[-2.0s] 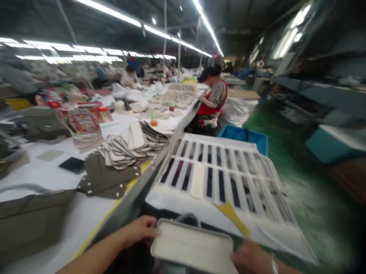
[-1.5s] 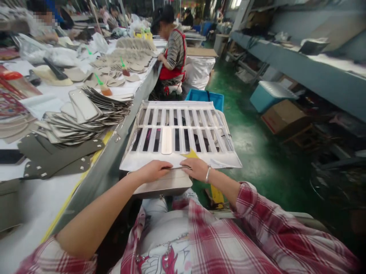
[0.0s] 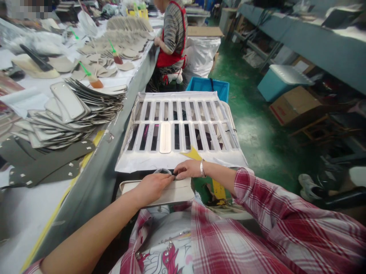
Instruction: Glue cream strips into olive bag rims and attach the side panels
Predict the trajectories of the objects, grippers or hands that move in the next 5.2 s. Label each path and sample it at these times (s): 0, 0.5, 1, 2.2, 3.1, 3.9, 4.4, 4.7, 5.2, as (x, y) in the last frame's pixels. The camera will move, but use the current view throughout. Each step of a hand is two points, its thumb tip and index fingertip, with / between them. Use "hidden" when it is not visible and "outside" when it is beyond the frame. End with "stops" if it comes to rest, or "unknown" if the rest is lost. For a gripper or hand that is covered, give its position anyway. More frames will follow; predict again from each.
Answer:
olive bag with cream lining: (159, 192) (158, 192) (152, 193) (151, 192) (152, 197) (152, 196) (151, 194) stops
left hand: (163, 185)/(174, 178) (143, 186)/(157, 179) (127, 188)/(141, 180) (167, 205)/(171, 193) (175, 198)/(173, 200) (170, 211)/(173, 205) (173, 201)/(175, 196) (175, 198)/(177, 197) (177, 197)/(176, 196)
right hand: (177, 179)/(175, 175) (164, 179)/(161, 179) (147, 181)/(146, 184) (184, 193)/(182, 180) (187, 199)/(187, 201) (187, 206)/(186, 205) (188, 201)/(185, 202) (187, 200)/(185, 201) (184, 192)/(187, 208)

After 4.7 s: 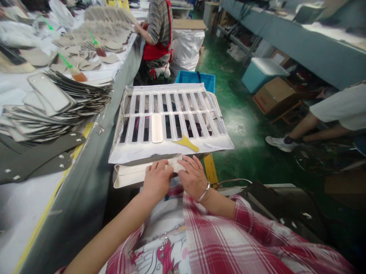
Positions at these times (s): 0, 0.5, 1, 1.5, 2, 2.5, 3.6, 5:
olive bag with cream lining: (148, 171) (149, 173) (148, 169) (147, 168) (147, 168) (145, 167) (142, 166) (150, 172)
left hand: (170, 174)/(171, 173) (171, 173)/(171, 173) (155, 177)/(152, 177) (154, 171)/(152, 174) (135, 177)/(135, 181) (135, 177)/(134, 180) (113, 181)/(114, 183) (173, 175)/(170, 155)
right hand: (180, 174)/(178, 176) (177, 170)/(181, 182) (172, 171)/(169, 181) (162, 172)/(156, 182) (156, 172)/(152, 183) (146, 175)/(139, 187) (118, 177)/(113, 192) unknown

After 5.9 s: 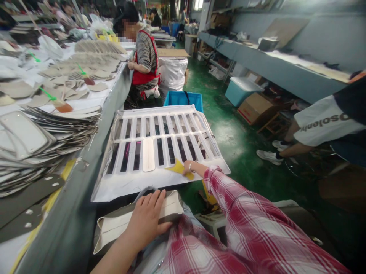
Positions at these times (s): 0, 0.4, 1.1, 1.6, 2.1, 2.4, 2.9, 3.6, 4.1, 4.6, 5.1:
olive bag with cream lining: (139, 219) (139, 220) (145, 216) (149, 218) (147, 221) (146, 224) (146, 224) (144, 222) (139, 226) (142, 221) (140, 221)
yellow plastic scraper: (180, 168) (181, 171) (182, 187) (182, 188) (183, 186) (182, 188) (186, 188) (196, 194) (205, 237) (204, 234) (194, 214)
left hand: (167, 220)/(164, 192) (168, 222)/(163, 192) (159, 176)/(161, 178) (167, 188)/(174, 185) (168, 191)/(170, 196) (168, 195)/(169, 197) (177, 205)/(168, 190) (190, 221)/(174, 186) (179, 220)/(170, 194) (171, 213)/(170, 191) (170, 211)/(174, 190)
right hand: (183, 176)/(186, 171) (188, 177)/(184, 171) (168, 183)/(176, 186) (165, 185)/(170, 187) (165, 187)/(171, 189) (165, 190)/(171, 191) (168, 195)/(172, 195) (179, 195)/(185, 195) (199, 220)/(193, 224) (202, 233)/(190, 221) (186, 216)/(188, 212)

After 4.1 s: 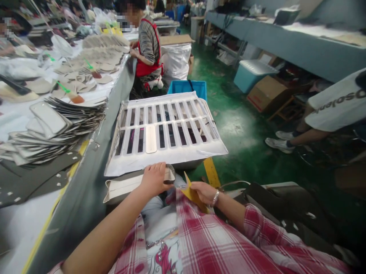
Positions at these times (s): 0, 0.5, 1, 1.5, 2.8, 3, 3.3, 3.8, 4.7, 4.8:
olive bag with cream lining: (140, 185) (141, 181) (140, 181) (139, 182) (134, 179) (133, 180) (136, 185) stops
yellow plastic scraper: (193, 196) (190, 192) (183, 177) (182, 178) (171, 177) (170, 180) (190, 159) (174, 150) (160, 149) (170, 146)
left hand: (172, 184)/(166, 164) (166, 179)/(166, 161) (165, 177)/(168, 159) (163, 183)/(168, 158) (159, 177)/(164, 157) (160, 179)/(163, 157) (165, 186)/(165, 165) stops
right hand: (191, 187)/(187, 191) (190, 191)/(182, 186) (177, 178)/(180, 178) (176, 179)/(179, 181) (166, 175)/(167, 178) (165, 175)/(169, 179) (180, 161)/(181, 160) (164, 148)/(164, 149) (155, 147)/(157, 148) (163, 144)/(163, 147)

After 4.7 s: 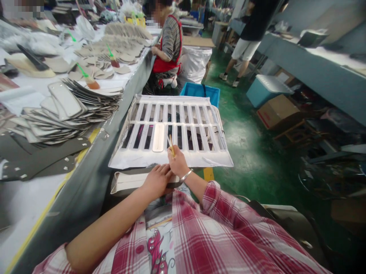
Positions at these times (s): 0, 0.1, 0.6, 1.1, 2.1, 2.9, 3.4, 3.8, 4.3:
yellow plastic scraper: (173, 152) (184, 151) (192, 162) (169, 164) (132, 167) (114, 163) (116, 164) (119, 163) (123, 164)
left hand: (172, 191)/(174, 171) (172, 192)/(175, 170) (171, 193)/(175, 170) (156, 192)/(153, 170) (99, 179)/(120, 174) (104, 186)/(117, 185) (109, 187)/(121, 190) (108, 185)/(120, 192) (108, 181)/(120, 182)
right hand: (169, 150)/(170, 151) (178, 149)/(176, 151) (186, 157)/(184, 159) unknown

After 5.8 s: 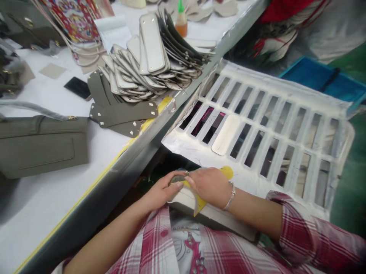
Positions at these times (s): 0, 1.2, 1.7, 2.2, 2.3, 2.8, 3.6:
olive bag with cream lining: (210, 213) (208, 219) (210, 214) (213, 211) (214, 212) (221, 214) (215, 246)
yellow plastic scraper: (205, 190) (159, 229) (160, 229) (169, 223) (166, 227) (168, 229) (153, 265)
left hand: (182, 182)/(186, 174) (150, 180)/(175, 177) (163, 178)/(177, 174) (172, 177)/(179, 174) (174, 179)/(177, 174) (200, 186)/(191, 175) (147, 235)/(158, 214)
right hand: (186, 179)/(190, 180) (166, 219)/(165, 220) (168, 219)/(165, 220) (177, 214)/(171, 220) (175, 216)/(170, 221) (173, 211)/(171, 222) (161, 262)/(160, 251)

